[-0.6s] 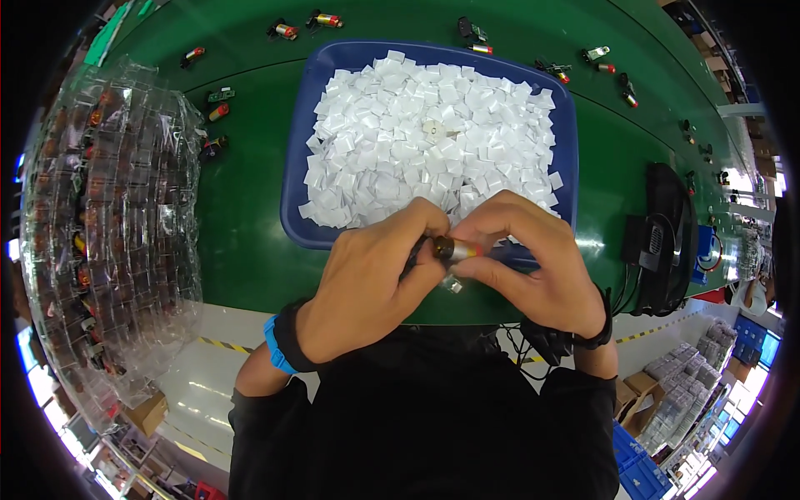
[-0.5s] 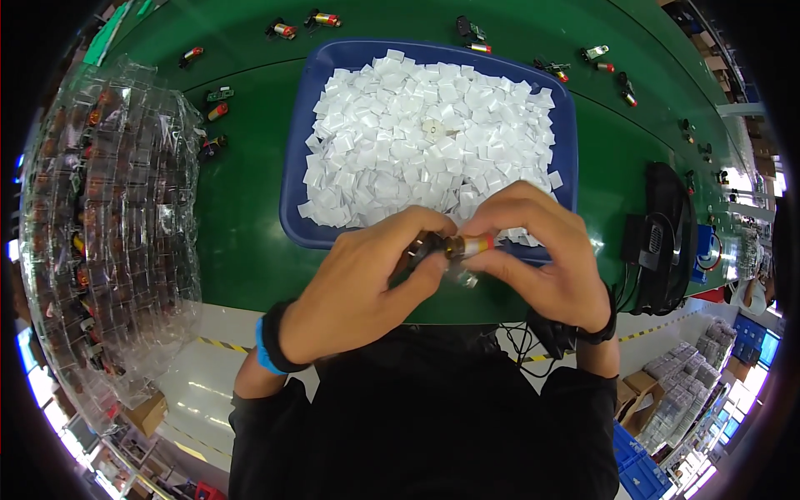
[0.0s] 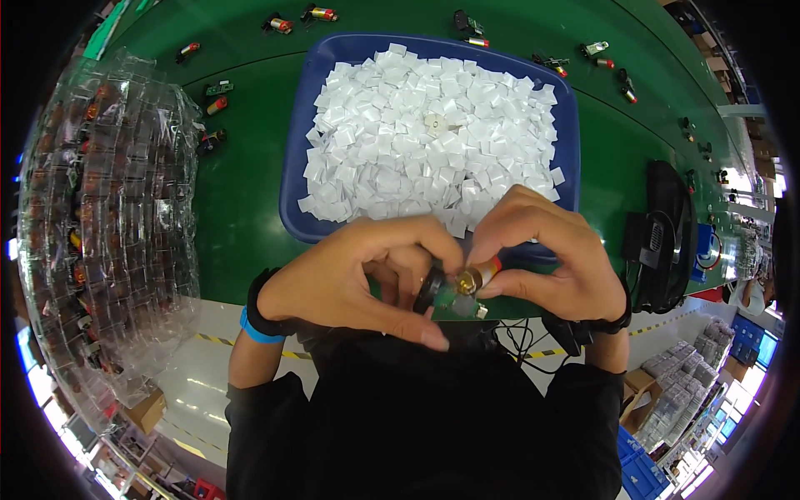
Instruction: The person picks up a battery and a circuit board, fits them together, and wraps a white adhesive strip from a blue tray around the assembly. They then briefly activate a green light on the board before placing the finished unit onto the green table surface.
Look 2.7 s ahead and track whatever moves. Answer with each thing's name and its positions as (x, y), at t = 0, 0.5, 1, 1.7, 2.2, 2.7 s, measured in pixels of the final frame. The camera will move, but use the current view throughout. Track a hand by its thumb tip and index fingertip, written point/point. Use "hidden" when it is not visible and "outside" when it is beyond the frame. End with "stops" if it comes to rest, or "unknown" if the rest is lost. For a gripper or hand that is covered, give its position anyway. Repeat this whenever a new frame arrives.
red, yellow and silver cylindrical battery: (479, 275) (482, 273) (483, 276) (456, 272) (464, 242) (461, 233)
small green circuit board with black cap: (444, 296) (441, 274) (444, 266) (449, 233) (444, 227) (432, 219)
left hand: (430, 337)/(446, 269) (448, 326)/(425, 257) (444, 307)/(423, 241) (437, 243)/(439, 205) (437, 250)/(456, 213) (439, 245)/(444, 202)
right hand: (482, 299)/(482, 254) (485, 295)/(482, 261) (483, 291)/(482, 264) (465, 276)/(473, 265) (480, 251)/(485, 243) (484, 241)/(502, 212)

